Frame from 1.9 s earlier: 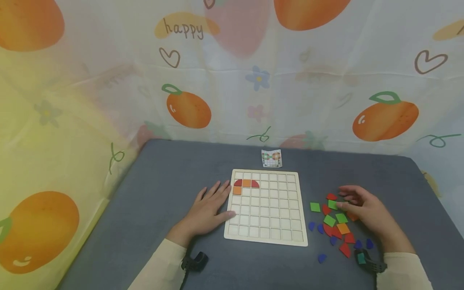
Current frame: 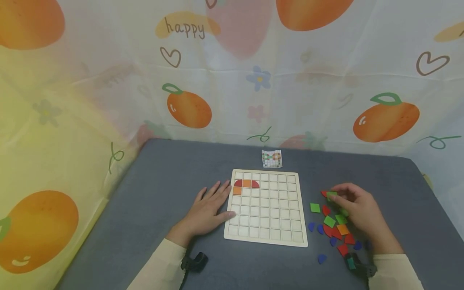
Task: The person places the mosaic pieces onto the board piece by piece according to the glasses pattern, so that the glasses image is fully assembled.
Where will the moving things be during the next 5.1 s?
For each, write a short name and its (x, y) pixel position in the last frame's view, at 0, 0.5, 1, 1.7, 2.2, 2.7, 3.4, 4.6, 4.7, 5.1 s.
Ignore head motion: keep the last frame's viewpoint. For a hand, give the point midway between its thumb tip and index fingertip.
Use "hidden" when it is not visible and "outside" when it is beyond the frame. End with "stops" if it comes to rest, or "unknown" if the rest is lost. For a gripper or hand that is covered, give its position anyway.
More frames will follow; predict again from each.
green square tile: (331, 196) (310, 198) (289, 204) (261, 193) (255, 192) stops
right hand: (324, 193) (305, 195) (285, 201) (257, 190) (252, 189) (253, 185) (252, 185) (276, 182) (284, 182) (305, 184)

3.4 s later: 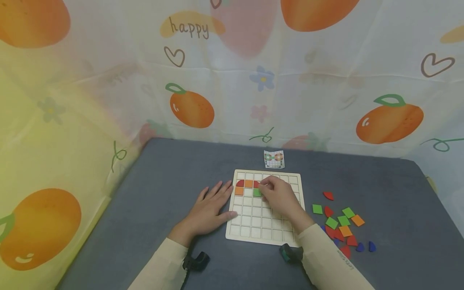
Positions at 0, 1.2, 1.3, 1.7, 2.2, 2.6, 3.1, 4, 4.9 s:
green square tile: (317, 209) (317, 209) (317, 209) (317, 209) (317, 209) (317, 208) (319, 209) (316, 204) (279, 205)
right hand: (254, 185) (279, 182) (286, 183) (308, 185) (319, 190) (309, 205) (310, 206) (310, 201) (274, 204)

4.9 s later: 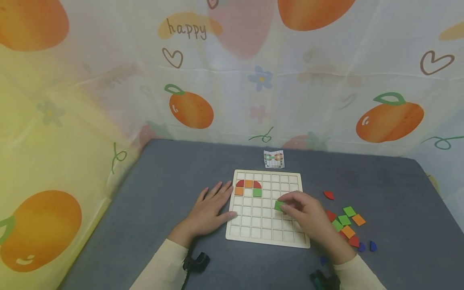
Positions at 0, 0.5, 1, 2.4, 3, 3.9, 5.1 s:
green square tile: (279, 205) (255, 199) (248, 200) stops
right hand: (274, 204) (251, 197) (244, 197) (272, 190) (317, 180) (322, 194) (314, 186)

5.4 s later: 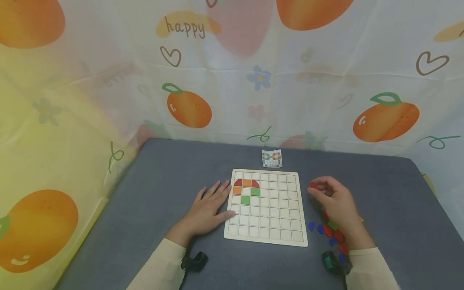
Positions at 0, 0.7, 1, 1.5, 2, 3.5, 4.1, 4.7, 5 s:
red quarter-circle tile: (313, 186) (276, 199) (259, 202) (239, 199) stops
right hand: (304, 185) (268, 200) (252, 202) (236, 197) (231, 196) (235, 181) (259, 177) (292, 182) (308, 184)

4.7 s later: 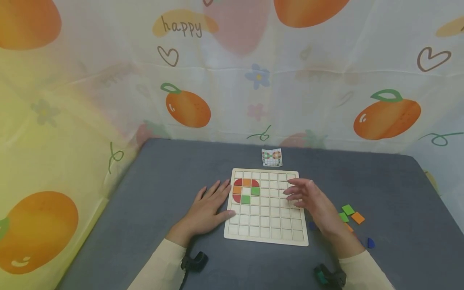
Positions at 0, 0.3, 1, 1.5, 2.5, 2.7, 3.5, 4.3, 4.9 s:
red quarter-circle tile: (328, 213) (328, 213) (328, 213) (328, 212) (320, 209) (321, 208) (322, 199) (303, 202) (284, 206)
right hand: (292, 181) (308, 183) (333, 184) (317, 205) (311, 210) (312, 208) (314, 199) (295, 202) (278, 204)

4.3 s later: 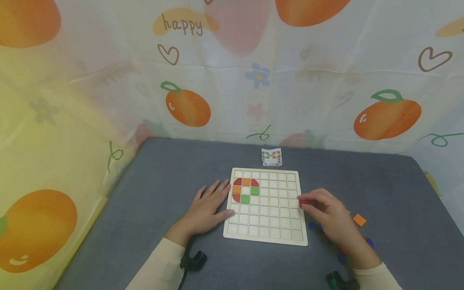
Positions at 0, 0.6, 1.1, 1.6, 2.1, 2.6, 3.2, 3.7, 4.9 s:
red quarter-circle tile: (303, 202) (284, 206) (265, 203) (256, 199) stops
right hand: (294, 202) (277, 203) (260, 202) (250, 198) (251, 193) (250, 190) (256, 186) (276, 182) (349, 185)

